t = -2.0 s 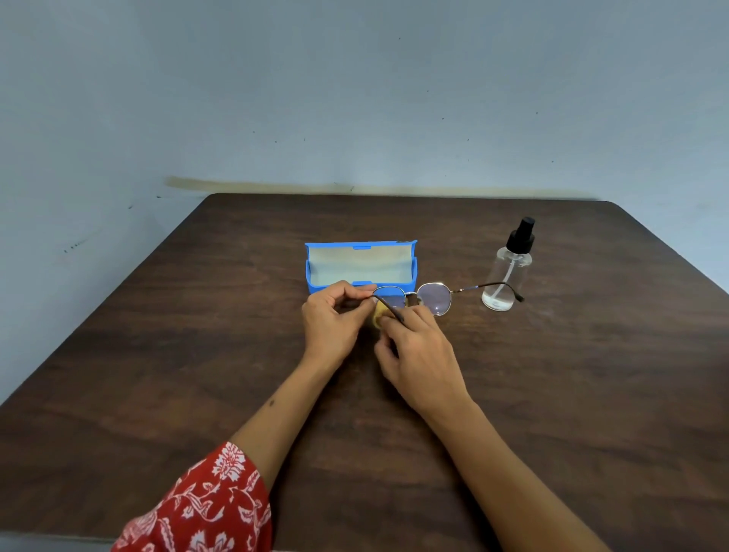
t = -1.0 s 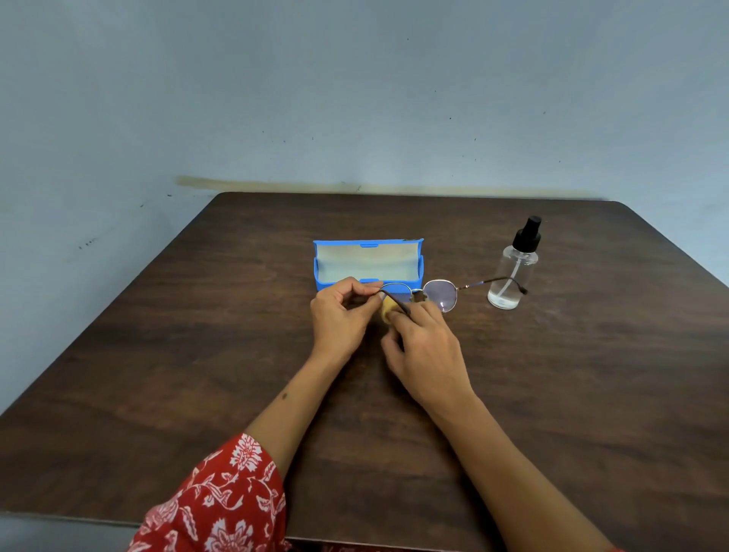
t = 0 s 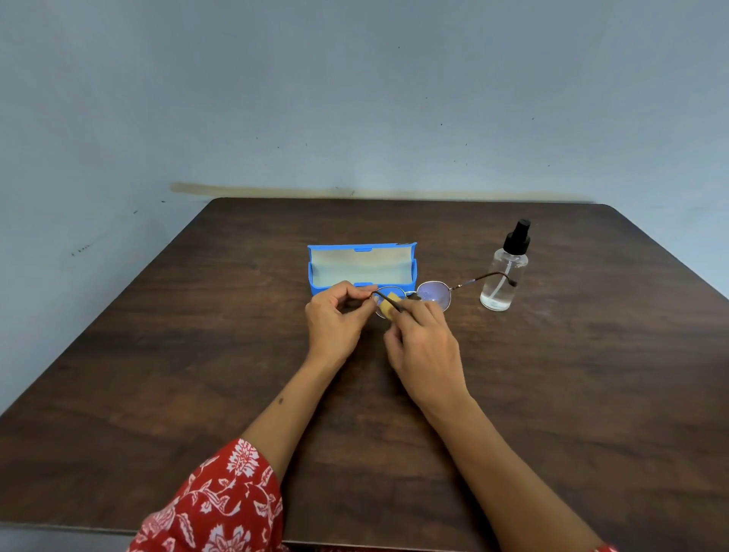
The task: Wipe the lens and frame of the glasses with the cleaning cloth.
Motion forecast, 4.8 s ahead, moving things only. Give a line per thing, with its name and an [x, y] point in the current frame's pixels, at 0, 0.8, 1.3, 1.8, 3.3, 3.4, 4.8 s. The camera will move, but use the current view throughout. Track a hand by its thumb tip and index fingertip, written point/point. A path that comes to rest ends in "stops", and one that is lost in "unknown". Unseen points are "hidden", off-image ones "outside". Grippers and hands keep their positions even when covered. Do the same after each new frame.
yellow cleaning cloth: [390, 304] [382, 313] [393, 308] [382, 315] [377, 324] [380, 321] [394, 297]
right hand: [397, 334]/[393, 321] [390, 338]/[387, 330] [400, 338]/[395, 323] [391, 343]/[387, 335] [388, 345]/[385, 341] [391, 335]/[387, 324] [403, 320]/[394, 306]

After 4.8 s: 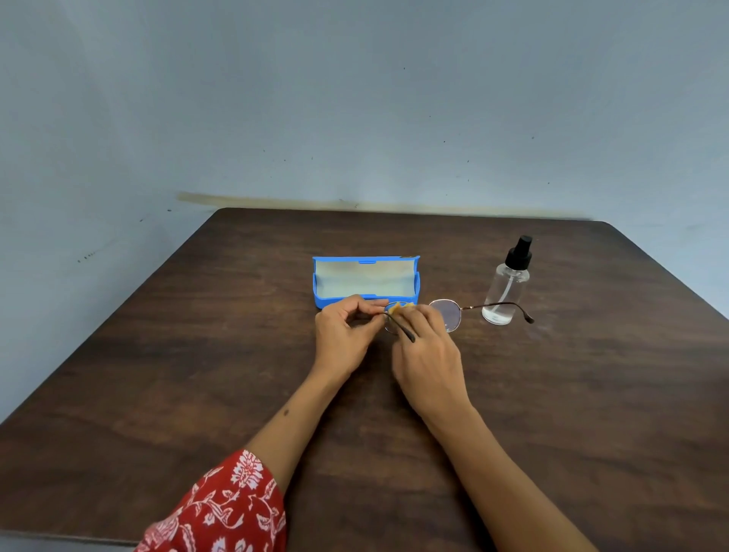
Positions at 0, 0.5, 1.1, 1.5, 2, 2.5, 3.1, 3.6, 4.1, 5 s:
yellow cleaning cloth: [398, 310] [395, 316] [393, 318] [396, 314] [396, 310] [396, 310] [393, 321] [398, 310] [397, 308] [386, 328]
right hand: [407, 332]/[397, 318] [402, 341]/[393, 329] [401, 342]/[395, 325] [402, 334]/[394, 325] [403, 322]/[397, 321] [405, 328]/[398, 322] [402, 341]/[395, 332] [402, 331]/[399, 324] [399, 325]/[401, 318] [396, 353]/[389, 336]

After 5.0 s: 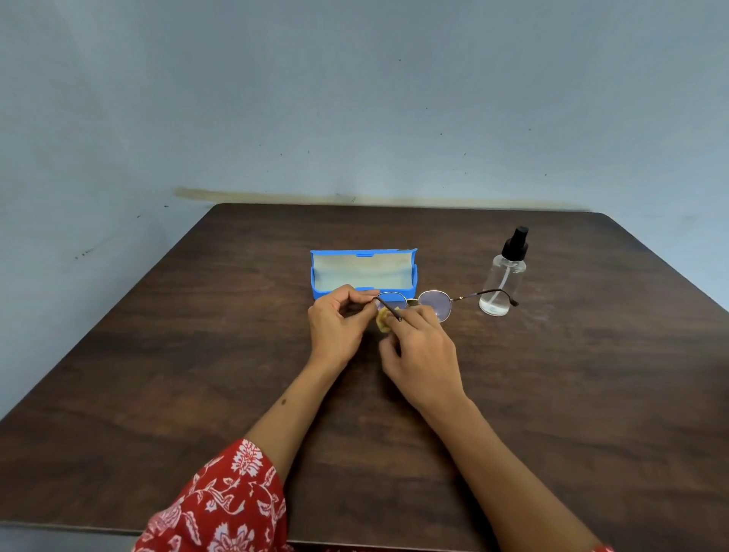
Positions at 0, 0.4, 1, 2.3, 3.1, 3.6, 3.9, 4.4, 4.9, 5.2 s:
yellow cleaning cloth: [384, 320] [399, 294] [385, 316] [384, 315] [385, 313] [389, 310] [391, 308] [385, 315] [382, 319] [382, 322]
right hand: [394, 344]/[386, 328] [409, 314]/[408, 298] [392, 341]/[384, 319] [394, 341]/[388, 322] [394, 340]/[389, 321] [398, 339]/[392, 320] [402, 335]/[398, 321] [393, 341]/[386, 321] [392, 342]/[385, 327] [389, 343]/[382, 328]

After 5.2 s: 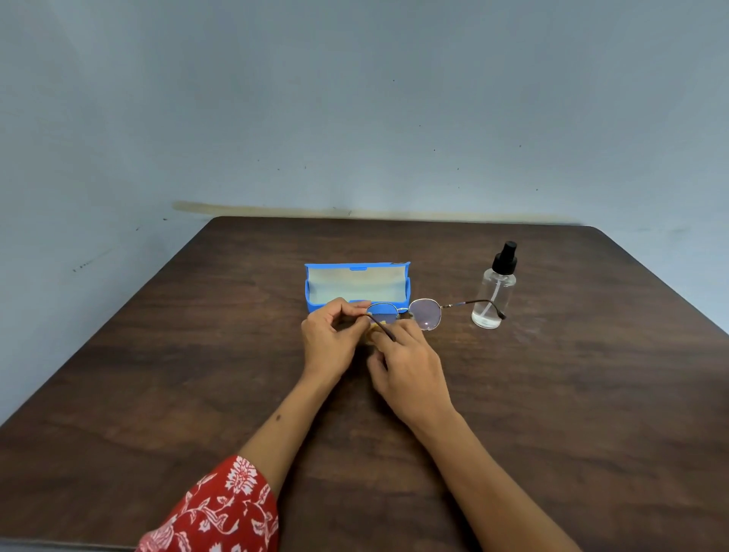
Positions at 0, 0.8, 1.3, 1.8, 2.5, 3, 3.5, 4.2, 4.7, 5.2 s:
metal-framed eyeglasses: [404, 313] [412, 318] [403, 306] [403, 303] [407, 310] [392, 304] [405, 312] [399, 310] stops
yellow cleaning cloth: [375, 335] [390, 304] [377, 332] [444, 326] [435, 330] [454, 315] [431, 312] [418, 316] [427, 311] [416, 316]
left hand: [365, 319]/[364, 318] [371, 324]/[370, 319] [363, 316]/[362, 316] [365, 313]/[359, 314] [366, 315]/[369, 309] [354, 314]/[353, 306] [366, 318]/[363, 311] stops
right hand: [382, 356]/[375, 341] [394, 331]/[396, 313] [384, 346]/[377, 332] [455, 330]/[459, 303] [448, 330]/[442, 303] [446, 322]/[455, 301] [434, 324]/[435, 314] [417, 332]/[420, 322] [429, 327]/[428, 316] [420, 327]/[419, 313]

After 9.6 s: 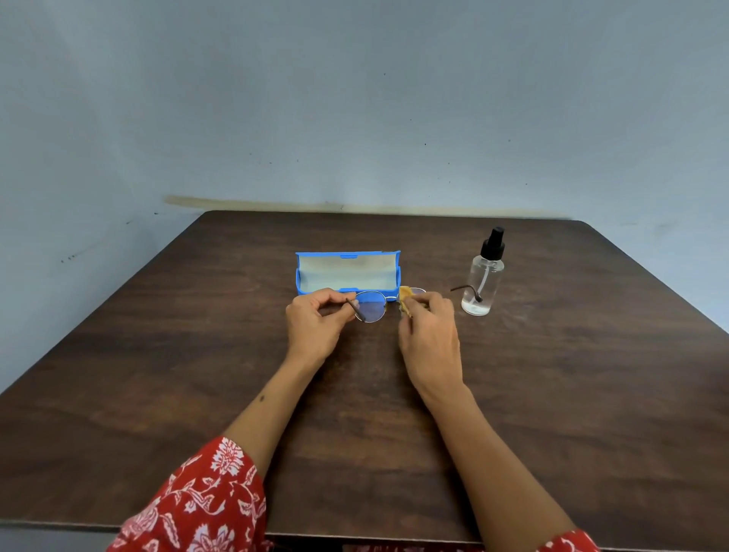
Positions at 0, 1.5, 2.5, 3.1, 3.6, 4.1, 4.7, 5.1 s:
metal-framed eyeglasses: [392, 300] [391, 300] [390, 301] [388, 297] [383, 293] [385, 298] [399, 295] [396, 282]
yellow cleaning cloth: [406, 297] [419, 298] [415, 300] [415, 299] [436, 304] [431, 293] [435, 297] [466, 284]
left hand: [356, 306]/[354, 299] [354, 304]/[353, 300] [352, 305]/[353, 300] [350, 305]/[350, 302] [344, 298]/[344, 295] [346, 294]/[344, 287] [350, 296]/[361, 296] [349, 286]/[358, 291]
right hand: [412, 312]/[408, 300] [425, 319]/[420, 307] [420, 319]/[414, 306] [419, 317]/[413, 300] [447, 312]/[443, 293] [433, 289]/[429, 290] [445, 289]/[441, 296] [464, 291]/[471, 278]

